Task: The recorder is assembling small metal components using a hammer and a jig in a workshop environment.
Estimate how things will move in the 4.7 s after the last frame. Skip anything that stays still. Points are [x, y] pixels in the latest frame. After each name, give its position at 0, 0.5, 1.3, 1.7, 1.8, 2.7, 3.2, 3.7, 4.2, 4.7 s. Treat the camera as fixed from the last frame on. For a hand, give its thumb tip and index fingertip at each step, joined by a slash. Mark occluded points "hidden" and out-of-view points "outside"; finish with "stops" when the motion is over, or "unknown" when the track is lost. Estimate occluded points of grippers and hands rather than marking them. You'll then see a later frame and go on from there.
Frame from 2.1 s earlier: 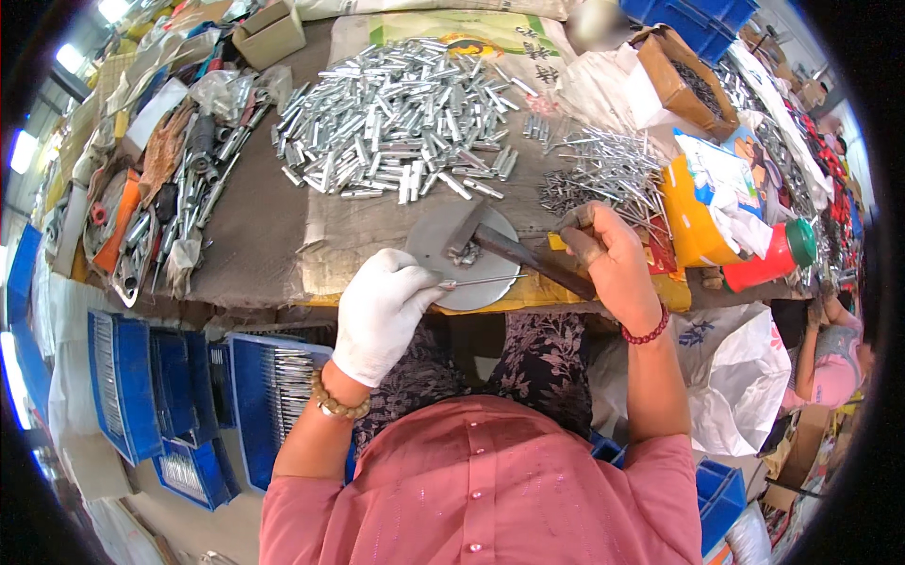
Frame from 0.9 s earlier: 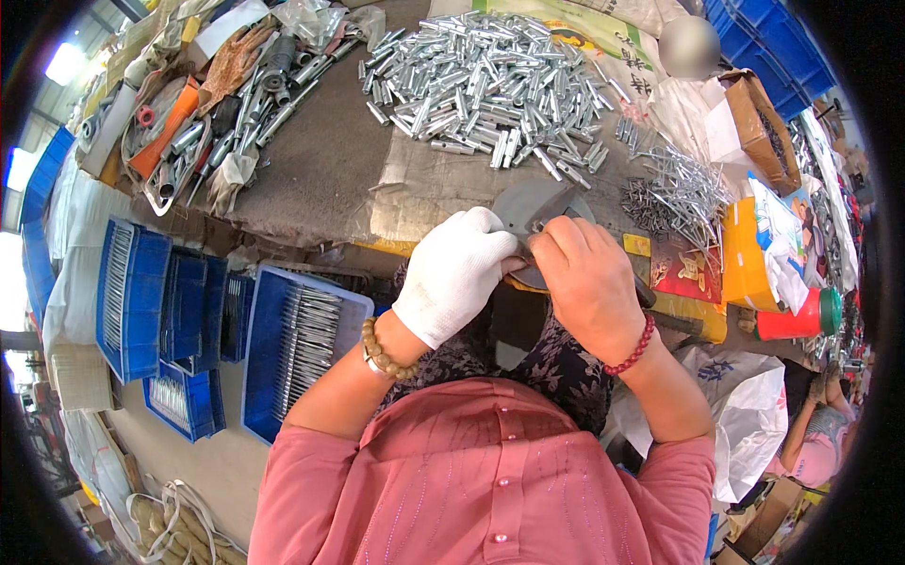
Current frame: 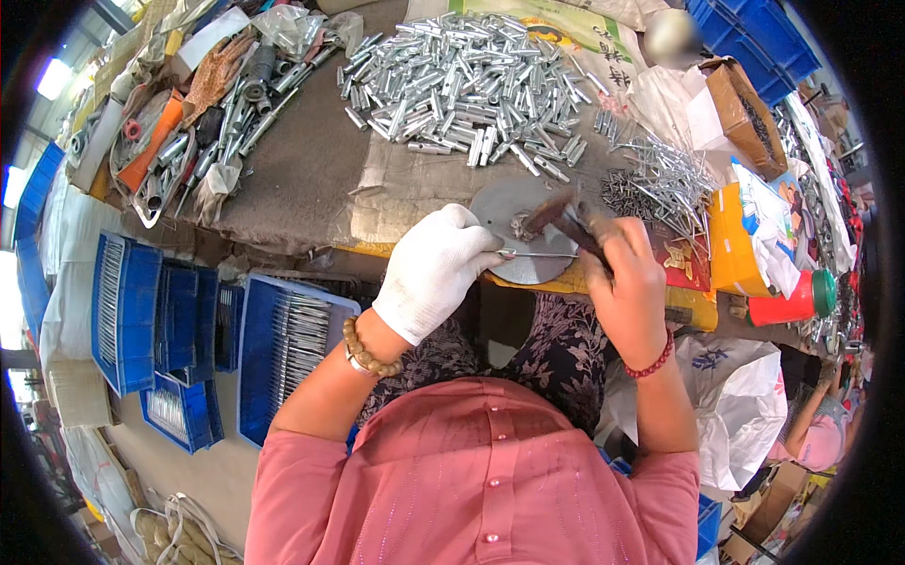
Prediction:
hammer with dark handle: [573, 230] [574, 241] [553, 245] [563, 232] stops
metal socket with thin rod: [520, 254] [515, 255] [507, 257] [510, 257] [510, 258] [483, 280] [339, 327] [298, 338] hidden hidden
left hand: [492, 263]/[493, 249] [488, 264]/[492, 252] [487, 268]/[484, 256] [489, 266]/[487, 254] [488, 264]/[487, 252] [474, 291]/[452, 243] [333, 323]/[314, 308] [295, 328]/[287, 330] [308, 211]/[302, 202] [425, 165]/[419, 152]
right hand: [590, 261]/[591, 220] [583, 284]/[581, 246] [574, 286]/[569, 243] [555, 282]/[561, 267] [554, 288]/[565, 278] [487, 344]/[488, 325] [496, 327]/[490, 308] [499, 324]/[490, 308] [482, 335]/[469, 319] [534, 349]/[527, 326]

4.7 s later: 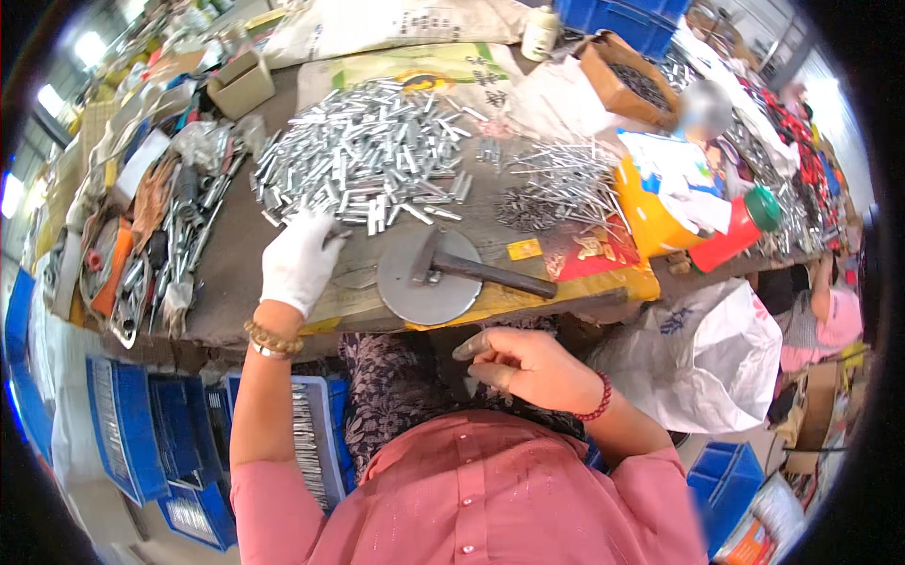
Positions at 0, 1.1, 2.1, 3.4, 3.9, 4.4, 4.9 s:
short silver metal socket: hidden [391, 298] [408, 301] [401, 297] [417, 302] stops
thin metal rod: hidden [466, 276] [437, 297] [434, 291] [445, 298] hidden hidden
left hand: [340, 242]/[332, 232] [403, 308]/[396, 295] [406, 308]/[400, 299] [402, 308]/[395, 301] [416, 311]/[407, 304] [411, 312]/[406, 308] [412, 307]/[403, 301]
right hand: [475, 375]/[463, 357] [496, 288]/[491, 279] [466, 297]/[462, 292] [563, 227]/[568, 223] [558, 224]/[564, 217] [429, 293]/[429, 281] [440, 291]/[439, 281]

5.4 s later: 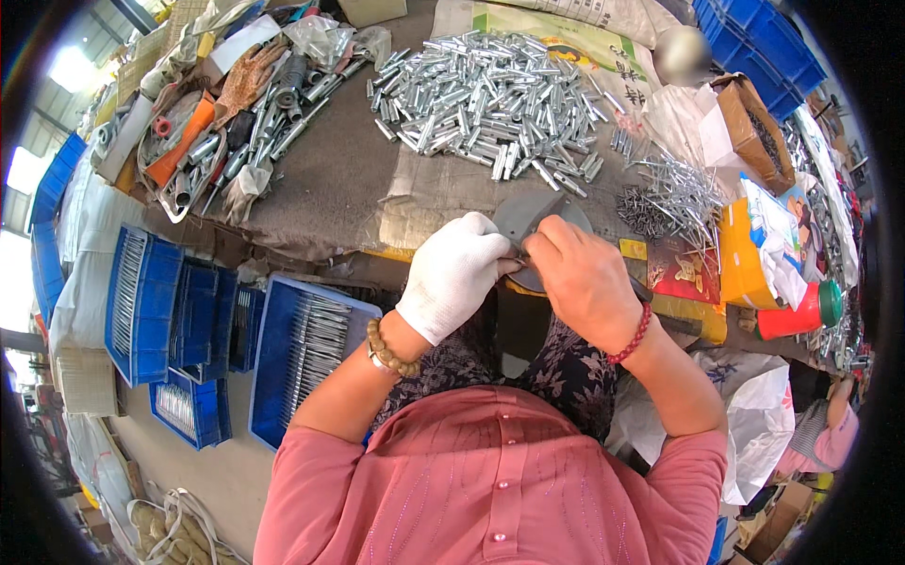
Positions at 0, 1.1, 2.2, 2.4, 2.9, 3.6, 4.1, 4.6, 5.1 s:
short silver metal socket: [518, 258] [518, 260] [516, 260] [517, 260] [517, 261] [515, 263] [515, 261] [491, 265] hidden
left hand: [509, 269]/[504, 254] [510, 270]/[504, 259] [506, 268]/[503, 258] [508, 270]/[504, 259] [506, 268]/[504, 258] [501, 271]/[502, 258] [500, 268]/[500, 257] [476, 269]/[468, 263] [481, 261]/[478, 249]
right hand: [546, 265]/[543, 258] [545, 264]/[544, 255] [535, 270]/[544, 254] [561, 270]/[561, 245] [553, 245]/[551, 225] [565, 276]/[567, 266] [558, 264]/[561, 260] [501, 232]/[506, 230] [488, 262]/[483, 235]

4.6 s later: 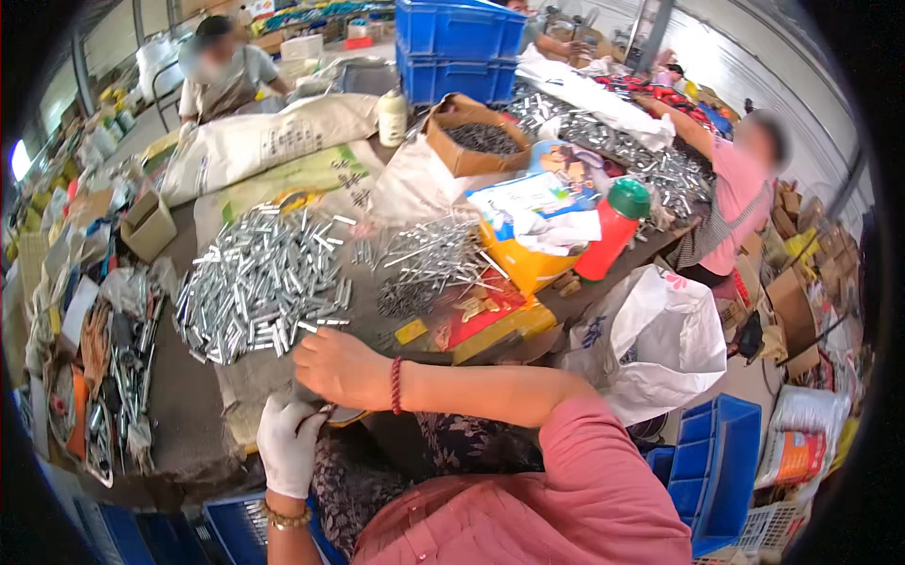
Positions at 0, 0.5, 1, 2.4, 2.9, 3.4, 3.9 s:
hammer with dark handle: [368, 342] [368, 342] [368, 342] [368, 342] [385, 337] [374, 374] [364, 362]
left hand: [318, 419]/[307, 419] [318, 411]/[309, 404] [319, 411]/[308, 406] [308, 418]/[302, 411] [330, 406]/[326, 399] stops
right hand: [314, 383]/[316, 379] [317, 411]/[298, 396] [322, 411]/[301, 391] [324, 418]/[286, 387] [399, 354]/[382, 333] [399, 388]/[363, 385] [398, 383]/[361, 373]

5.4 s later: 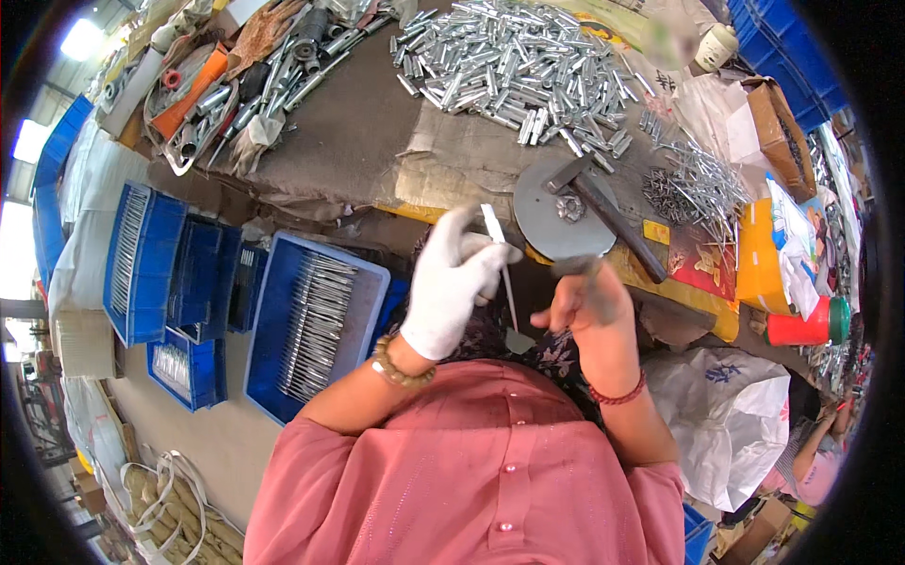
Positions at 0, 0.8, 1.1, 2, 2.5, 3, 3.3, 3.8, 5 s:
short silver metal socket: [493, 226] [322, 313] [308, 323] hidden hidden hidden hidden hidden hidden
thin metal rod: [509, 292] [354, 329] [332, 333] hidden hidden hidden hidden hidden hidden
short silver metal socket: hidden hidden hidden hidden hidden [514, 217] [510, 218] [531, 224] [519, 223]
left hand: [502, 248]/[477, 205] [329, 313]/[320, 304] [311, 318]/[296, 317] [355, 154]/[345, 142] [427, 97]/[418, 72] [509, 219]/[508, 202] [502, 224]/[506, 209] [522, 229]/[519, 215] [511, 230]/[511, 221]

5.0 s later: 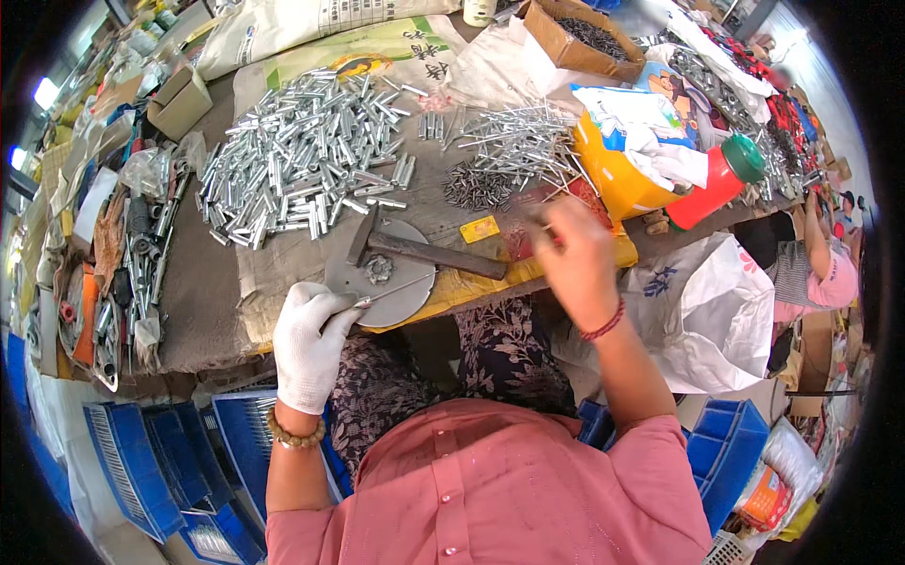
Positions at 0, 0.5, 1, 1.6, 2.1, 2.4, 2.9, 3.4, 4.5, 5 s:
hammer with dark handle: [424, 251] [424, 251] [424, 251] [424, 251] [424, 251] [424, 251] [412, 239] [411, 280] [407, 244] [407, 244]
short silver metal socket: [358, 302] [365, 301] [366, 301] [373, 296] [376, 295] [373, 296] [375, 296] [376, 297] [375, 313] [274, 400]
thin metal rod: [399, 288] [402, 286] [406, 284] [402, 285] [403, 285] [404, 285] [405, 285] [401, 289] [403, 347] [313, 418]
left hand: [355, 311]/[350, 305] [359, 309]/[355, 301] [358, 312]/[352, 304] [365, 307]/[362, 296] [370, 307]/[360, 300] [370, 305]/[360, 298] [368, 306]/[362, 300] [369, 308]/[361, 298] [376, 339]/[348, 301] [285, 405]/[268, 395]
right hand: [536, 230]/[537, 218] [515, 212]/[530, 207] [522, 217]/[525, 209] [423, 269]/[422, 256] [398, 288]/[391, 283] [392, 297]/[384, 291] [444, 253]/[424, 227] [466, 303]/[420, 285] [419, 376]/[414, 353] [430, 363]/[411, 331]

